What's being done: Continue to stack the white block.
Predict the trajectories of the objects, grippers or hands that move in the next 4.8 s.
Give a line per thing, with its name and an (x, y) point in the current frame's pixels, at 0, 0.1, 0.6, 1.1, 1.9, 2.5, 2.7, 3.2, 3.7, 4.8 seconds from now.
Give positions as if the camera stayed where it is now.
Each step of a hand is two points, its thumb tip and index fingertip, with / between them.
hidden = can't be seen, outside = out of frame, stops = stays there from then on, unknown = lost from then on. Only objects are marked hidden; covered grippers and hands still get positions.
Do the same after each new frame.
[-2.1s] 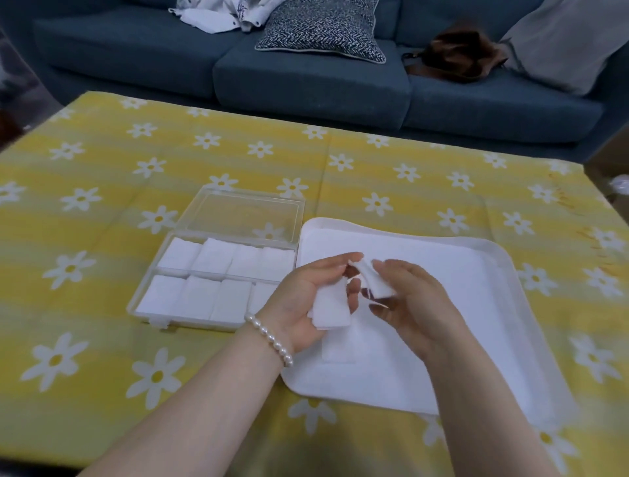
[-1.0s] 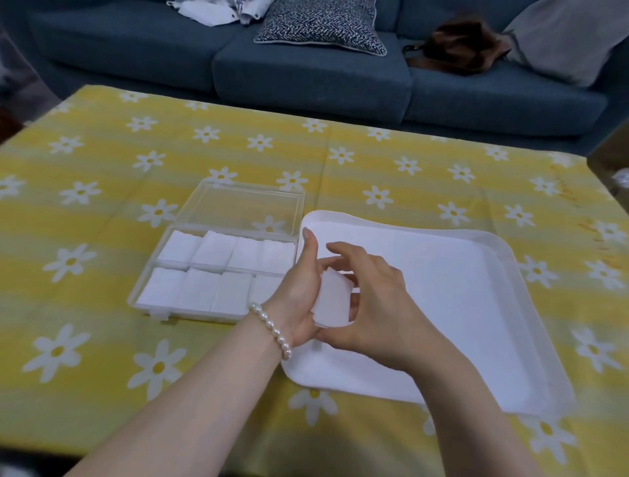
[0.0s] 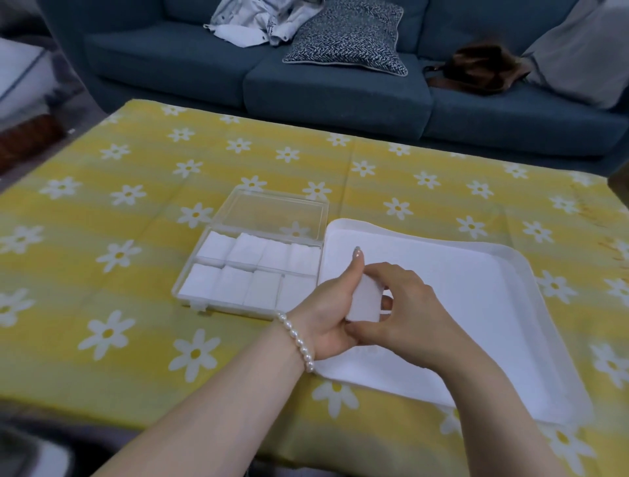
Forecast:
stack of white cotton pads: (364, 300) (361, 302) (331, 305) (321, 293) (369, 317) (376, 325) (384, 319) (315, 266) (329, 286) (369, 305)
white cotton pad: hidden hidden hidden (386, 335) (378, 299) (384, 316) (386, 312) hidden hidden hidden
white cotton pad: (361, 336) (361, 336) (361, 336) (361, 336) hidden hidden hidden (360, 334) (387, 283) (378, 300)
left hand: (361, 248)/(406, 279) (378, 254)/(402, 280) (348, 248)/(379, 288) (332, 285)/(355, 276) (374, 299)/(401, 299) (368, 272)/(402, 304) (384, 310)/(408, 309) (310, 271)/(322, 258) (326, 291)/(339, 279) (355, 289)/(380, 294)
right hand: (344, 326)/(349, 273) (342, 327)/(349, 281) (322, 344)/(326, 270) (413, 328)/(428, 310) (381, 295)/(384, 297) (381, 310)/(385, 308) (383, 309)/(392, 301) (357, 346)/(364, 307) (370, 284)/(376, 284) (365, 295)/(385, 291)

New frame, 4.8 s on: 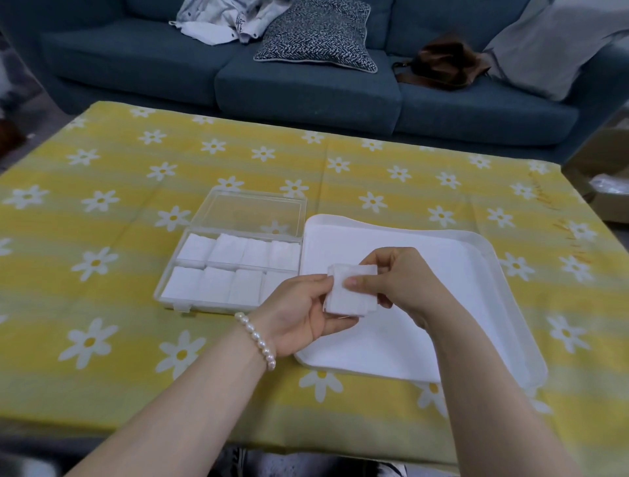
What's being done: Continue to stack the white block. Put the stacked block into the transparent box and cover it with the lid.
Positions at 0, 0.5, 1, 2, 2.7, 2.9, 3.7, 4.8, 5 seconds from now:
stack of white cotton pads: (347, 294) (351, 292) (349, 281) (347, 278) (309, 284) (287, 275) (192, 242) stops
left hand: (334, 280)/(357, 283) (338, 271)/(364, 280) (335, 275)/(356, 273) (336, 272)/(358, 268) (310, 296)/(326, 274) (285, 286)/(280, 265) (179, 249)/(182, 244) (230, 277)/(222, 241) (228, 280)/(219, 243)
right hand: (343, 284)/(361, 280) (343, 282)/(360, 279) (366, 267)/(368, 274) (361, 264)/(363, 274) (318, 269)/(328, 251) (297, 274)/(300, 256) (199, 244)/(214, 242) (234, 282)/(257, 249) (228, 283)/(256, 252)

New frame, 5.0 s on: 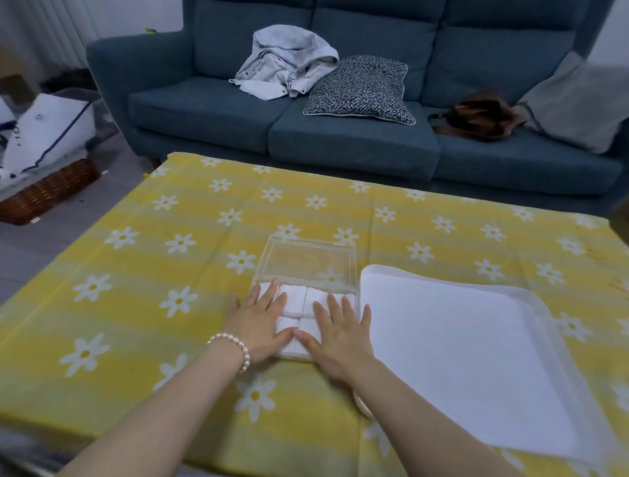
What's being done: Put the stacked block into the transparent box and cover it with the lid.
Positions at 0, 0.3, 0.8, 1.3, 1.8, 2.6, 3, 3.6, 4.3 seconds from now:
transparent plastic box with hinged lid: (301, 320) (301, 320) (299, 319) (300, 316) (301, 320) (300, 321) (337, 285) (430, 311) (422, 310)
left hand: (294, 325)/(283, 288) (268, 280)/(259, 269) (251, 243)/(256, 260) (240, 242)/(264, 257) (255, 325)/(251, 307) (247, 329)/(246, 332) (275, 295)/(274, 290) (370, 318)/(376, 330) (361, 308)/(358, 301)
right hand: (298, 329)/(317, 298) (349, 277)/(353, 267) (338, 263)/(347, 260) (361, 247)/(344, 265) (348, 342)/(351, 318) (345, 345)/(358, 326) (382, 319)/(394, 303) (481, 332)/(485, 322) (467, 336)/(472, 323)

